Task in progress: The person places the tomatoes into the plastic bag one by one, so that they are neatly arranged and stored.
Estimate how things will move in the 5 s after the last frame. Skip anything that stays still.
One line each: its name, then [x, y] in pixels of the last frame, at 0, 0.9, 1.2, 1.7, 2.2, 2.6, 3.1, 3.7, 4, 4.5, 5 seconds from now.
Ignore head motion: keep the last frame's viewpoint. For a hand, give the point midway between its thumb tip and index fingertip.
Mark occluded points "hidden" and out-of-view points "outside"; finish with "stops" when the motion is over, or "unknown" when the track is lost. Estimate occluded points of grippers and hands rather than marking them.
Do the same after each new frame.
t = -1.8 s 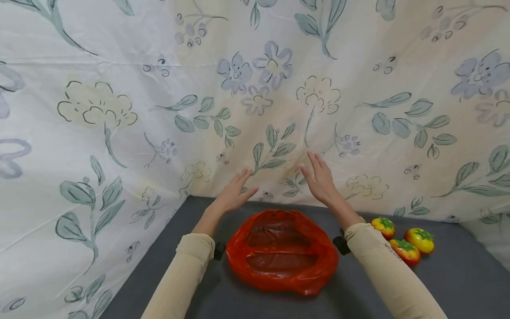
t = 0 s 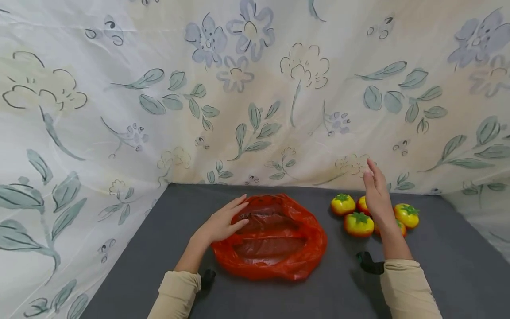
yellow-red tomato with green top: [406, 215] [406, 215] [406, 215] [406, 215] [406, 215] [406, 215] [404, 213] [407, 212] [411, 211] [414, 206] [414, 200]
left hand: [250, 213] [249, 228] stops
right hand: [371, 164] [434, 170] [440, 178] [439, 189] [432, 197] [422, 201] [413, 204] [414, 205] [417, 202] [419, 195] [421, 190]

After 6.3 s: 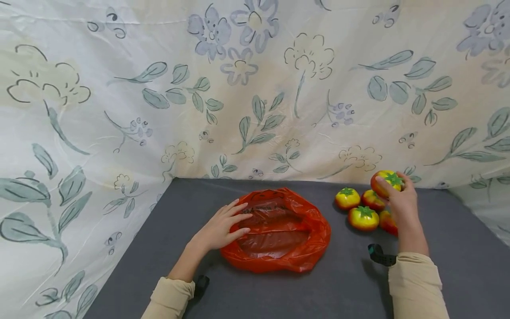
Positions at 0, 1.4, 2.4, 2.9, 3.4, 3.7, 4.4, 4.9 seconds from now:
yellow-red tomato with green top: [387, 184] [350, 177] [332, 178] [318, 180] [306, 183] [299, 185] [291, 190] [286, 196]
right hand: [392, 174] [353, 166] [335, 167] [320, 170] [305, 175] [298, 179] [288, 184] [282, 190]

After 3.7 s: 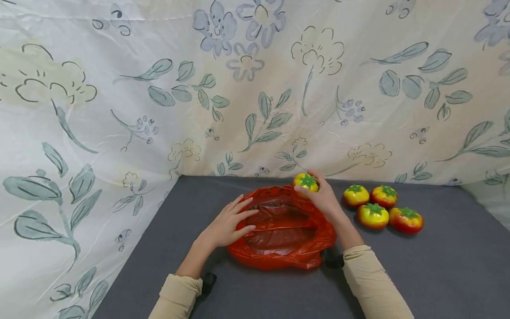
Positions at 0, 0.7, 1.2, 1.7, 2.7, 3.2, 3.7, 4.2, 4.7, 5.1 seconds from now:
yellow-red tomato with green top: [306, 185] [297, 190] [291, 196] [284, 203] [273, 214] [268, 215] [264, 213] [260, 213] stops
right hand: [305, 178] [295, 184] [288, 190] [280, 197] [271, 212] [267, 212] [264, 210] [259, 210] stops

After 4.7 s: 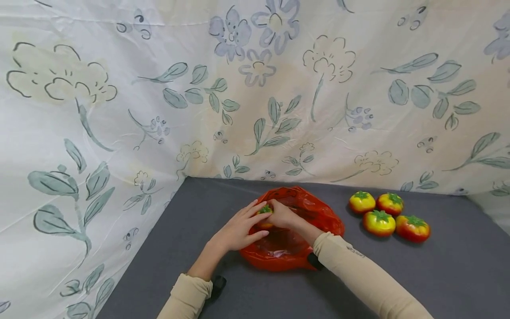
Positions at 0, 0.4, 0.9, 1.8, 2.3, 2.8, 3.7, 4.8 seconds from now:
yellow-red tomato with green top: [265, 216] [265, 215] [268, 217] [271, 217] stops
right hand: [264, 212] [266, 212] [269, 213] [270, 214] [278, 214] [280, 213] [304, 181] [380, 167]

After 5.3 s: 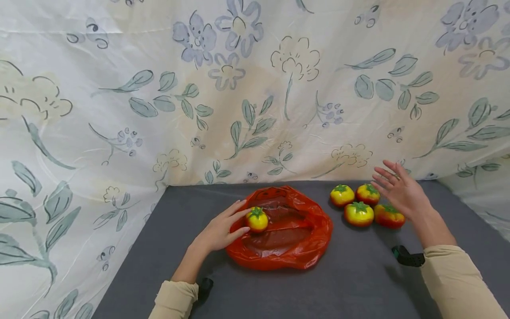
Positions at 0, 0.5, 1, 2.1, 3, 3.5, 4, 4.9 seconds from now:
mostly red tomato with green top: [389, 215] [389, 215] [389, 215] [389, 215] [388, 211] [393, 209] [392, 195] [370, 188]
right hand: [392, 162] [417, 174] [415, 182] [399, 200] [392, 206] [400, 202] [400, 188] [375, 180]

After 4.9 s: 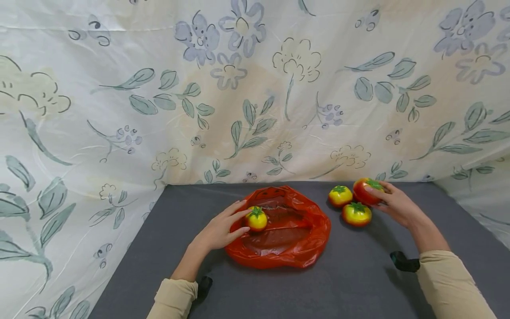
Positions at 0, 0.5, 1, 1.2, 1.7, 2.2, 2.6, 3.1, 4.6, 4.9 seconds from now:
mostly red tomato with green top: [369, 191] [355, 191] [345, 191] [340, 192] [331, 191] [320, 190] [310, 194] [299, 199] [278, 221] [275, 223]
right hand: [374, 183] [359, 183] [348, 183] [344, 183] [335, 183] [323, 182] [313, 186] [303, 192] [277, 216] [275, 218]

